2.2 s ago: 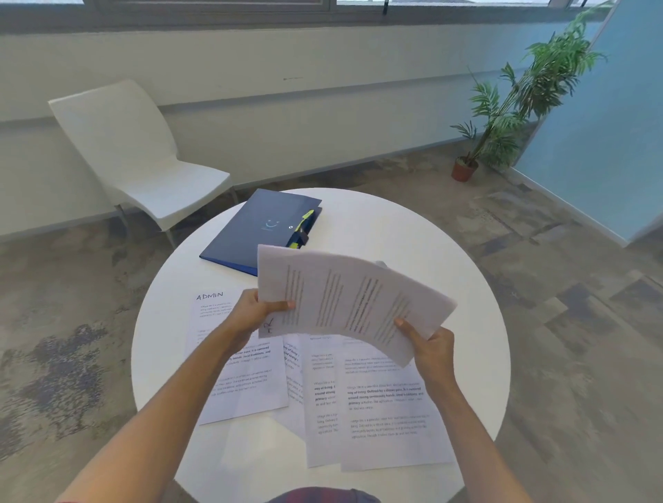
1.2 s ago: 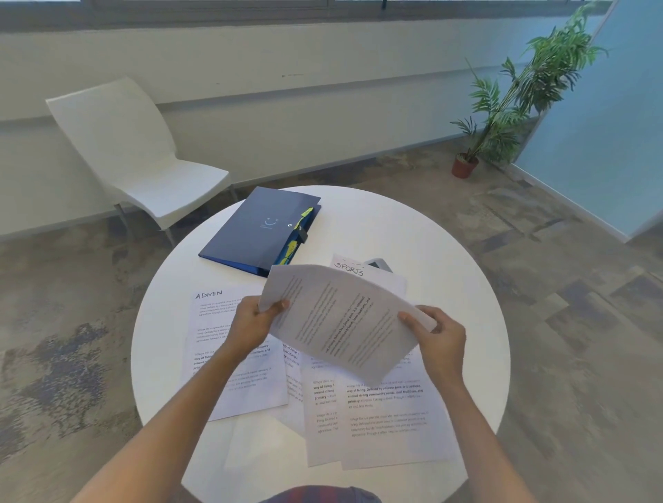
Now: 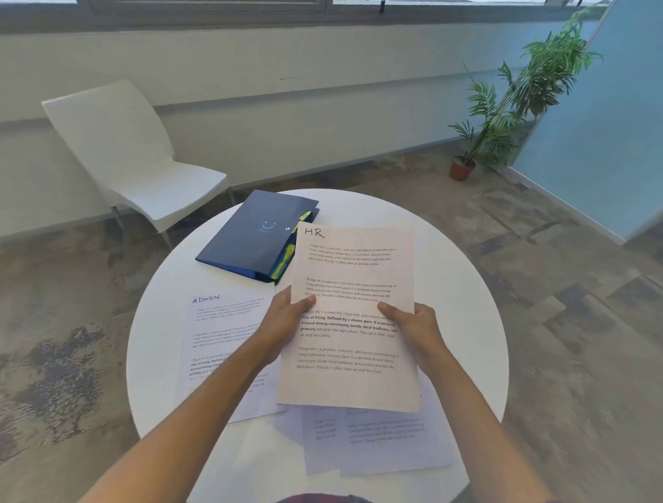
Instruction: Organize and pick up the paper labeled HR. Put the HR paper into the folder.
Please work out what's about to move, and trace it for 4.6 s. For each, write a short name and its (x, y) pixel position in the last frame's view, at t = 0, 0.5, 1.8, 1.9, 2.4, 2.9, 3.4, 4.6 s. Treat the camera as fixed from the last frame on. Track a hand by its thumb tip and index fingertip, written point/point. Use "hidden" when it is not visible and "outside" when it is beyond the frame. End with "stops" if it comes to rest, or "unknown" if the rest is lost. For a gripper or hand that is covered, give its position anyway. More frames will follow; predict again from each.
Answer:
papers labeled HR: (350, 314) (346, 311) (353, 276) (354, 276) (353, 272) (351, 270) (340, 264) (309, 231)
dark blue expanding folder: (257, 233) (257, 233) (257, 233) (260, 229) (260, 226) (260, 230) (261, 222) (273, 221)
left hand: (313, 298)/(319, 289) (309, 305)/(312, 296) (315, 242)/(298, 239) (315, 241)/(302, 238) (299, 235)/(299, 229) (291, 251)/(272, 234) (277, 220)/(288, 204) (287, 228)/(292, 224)
right hand: (380, 305)/(379, 303) (378, 302)/(377, 300) (375, 278)/(375, 276) (375, 277)/(375, 274) (376, 273)/(376, 269) (373, 272)/(373, 267) (364, 264)/(364, 261) (310, 228)/(314, 232)

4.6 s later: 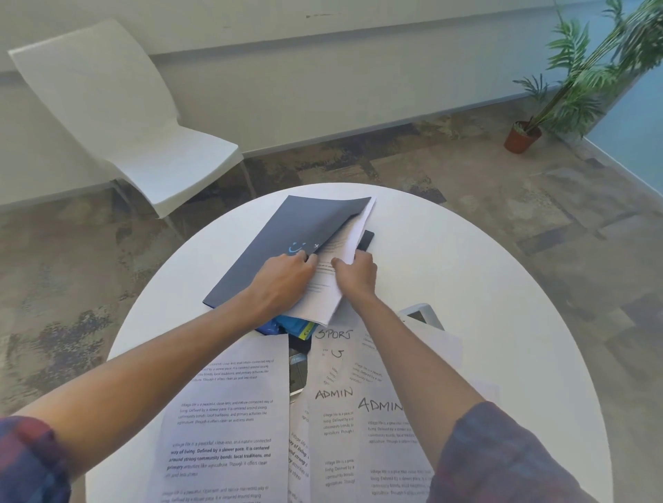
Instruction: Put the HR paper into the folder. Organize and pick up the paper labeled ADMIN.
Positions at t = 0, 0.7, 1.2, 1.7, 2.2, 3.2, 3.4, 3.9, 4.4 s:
papers labeled HR: (334, 264) (335, 236) hidden hidden hidden hidden hidden hidden hidden
dark blue expanding folder: (285, 247) (286, 250) (285, 257) (286, 265) stops
sheet labeled ADMIN: (396, 462) (396, 462) (396, 462) (396, 462) (396, 462) (429, 472) (426, 472) (420, 472) (405, 462)
sheet labeled ADMIN: (331, 446) (331, 446) (331, 446) (331, 446) (331, 446) (339, 433) (337, 430) (331, 421) (321, 417)
left hand: (303, 267)/(311, 258) (314, 270)/(316, 254) (319, 286)/(325, 277) (276, 411)/(276, 397) outside/(285, 493) outside/(307, 480) outside/(313, 484) outside/(313, 490) outside
right hand: (336, 260)/(341, 265) (327, 261)/(329, 254) (334, 290)/(331, 288) (325, 430)/(323, 416) outside/(330, 468) outside outside outside/(496, 501) outside

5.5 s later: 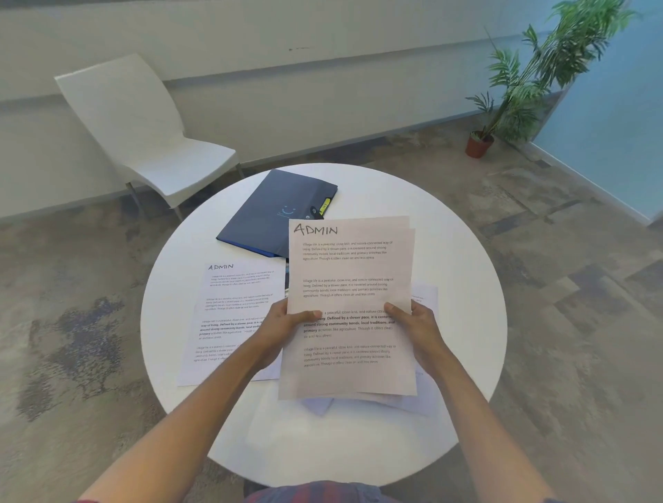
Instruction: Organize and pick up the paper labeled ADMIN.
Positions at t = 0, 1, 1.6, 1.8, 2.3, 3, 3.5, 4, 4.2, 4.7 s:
sheet labeled ADMIN: (347, 307) (363, 312) (378, 327) (386, 327) (407, 319) (446, 329) (441, 326) (416, 321) (402, 319) (363, 313)
sheet labeled ADMIN: (414, 399) (414, 399) (414, 399) (414, 399) (414, 399) (414, 399) (428, 282) (448, 272) (502, 243) hidden
left hand: (320, 315)/(324, 303) (340, 309)/(339, 295) (356, 307)/(356, 299) (365, 305)/(366, 299) (378, 308)/(383, 304) (374, 323)/(338, 310) (364, 327)/(345, 306) (353, 305)/(353, 287) (356, 295)/(356, 274) (321, 280)/(334, 283)
right hand: (386, 308)/(381, 301) (387, 312)/(391, 303) (414, 324)/(408, 324) (423, 323)/(418, 321) (444, 320)/(440, 318) (482, 336)/(480, 334) (477, 331)/(473, 327) (452, 327)/(447, 321) (437, 326)/(431, 320) (397, 317)/(389, 314)

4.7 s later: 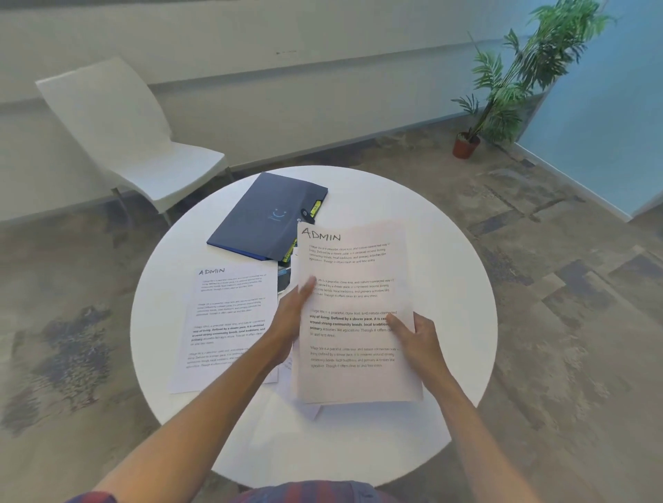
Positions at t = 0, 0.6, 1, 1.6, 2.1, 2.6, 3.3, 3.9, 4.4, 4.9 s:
sheet labeled ADMIN: (355, 313) (329, 306) (330, 315) (326, 320) (320, 311) (313, 310) (312, 298) (304, 298) (289, 294) (283, 289)
sheet labeled ADMIN: (228, 324) (228, 324) (228, 324) (228, 324) (228, 324) (228, 324) (231, 319) (234, 320) (223, 300) hidden
left hand: (313, 282)/(326, 284) (297, 306)/(302, 299) (305, 309)/(305, 296) (300, 307)/(295, 296) (293, 299)/(291, 295) (282, 317)/(286, 312) (228, 337)/(177, 335) (212, 326)/(213, 319) (225, 315)/(228, 298) (234, 301)/(246, 288)
right hand: (389, 316)/(381, 313) (360, 302)/(359, 296) (357, 308)/(362, 298) (352, 316)/(356, 307) (347, 314)/(346, 314) (341, 306)/(341, 302) (343, 298)/(341, 292) (334, 296)/(332, 291) (322, 294)/(321, 291) (322, 294)/(319, 290)

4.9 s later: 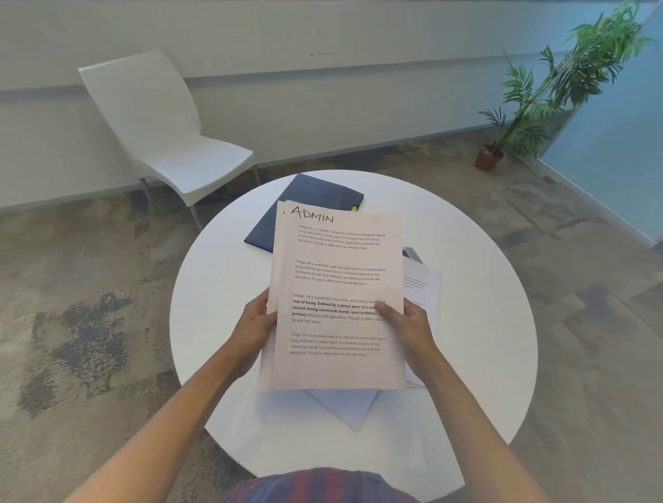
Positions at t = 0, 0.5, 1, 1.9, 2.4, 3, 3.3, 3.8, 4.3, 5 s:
sheet labeled ADMIN: (339, 297) (346, 293) (359, 296) (369, 316) (369, 318) (379, 319) (383, 321) (370, 319) (377, 312) (394, 306)
left hand: (293, 305)/(304, 293) (308, 297)/(314, 286) (327, 298)/(331, 288) (350, 297)/(348, 282) (353, 309)/(347, 290) (361, 298)/(357, 283) (365, 302)/(360, 283) (342, 283)/(341, 275) (334, 297)/(335, 287) (324, 277)/(325, 268)
right hand: (377, 305)/(372, 299) (385, 298)/(406, 275) (391, 303)/(390, 300) (400, 299)/(405, 292) (399, 305)/(403, 300) (413, 299)/(423, 294) (415, 303)/(421, 298) (407, 314)/(404, 317) (416, 313)/(416, 311) (427, 311)/(422, 301)

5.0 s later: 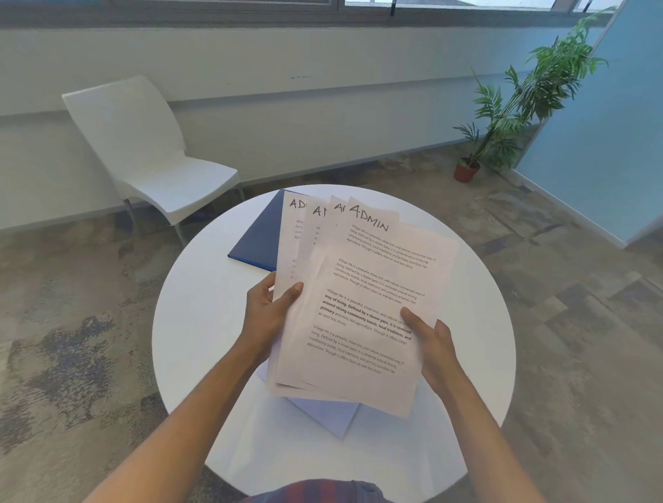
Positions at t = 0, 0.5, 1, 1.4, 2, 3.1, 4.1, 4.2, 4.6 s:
sheet labeled ADMIN: (370, 309) (356, 310) (350, 313) (351, 320) (355, 321) (348, 321) (334, 339) (335, 339) (340, 345)
left hand: (302, 284)/(302, 276) (313, 306)/(317, 292) (313, 297)/(319, 287) (329, 300)/(329, 286) (340, 295)/(337, 279) (324, 306)/(322, 298) (276, 236)/(295, 229) (277, 239)/(293, 234) (275, 241)/(290, 243)
right hand: (402, 313)/(398, 304) (389, 308)/(386, 299) (379, 308)/(382, 297) (381, 298)/(389, 290) (393, 289)/(413, 264) (379, 319)/(378, 317) (370, 322)/(363, 321) (372, 320)/(364, 319) (378, 319)/(368, 316)

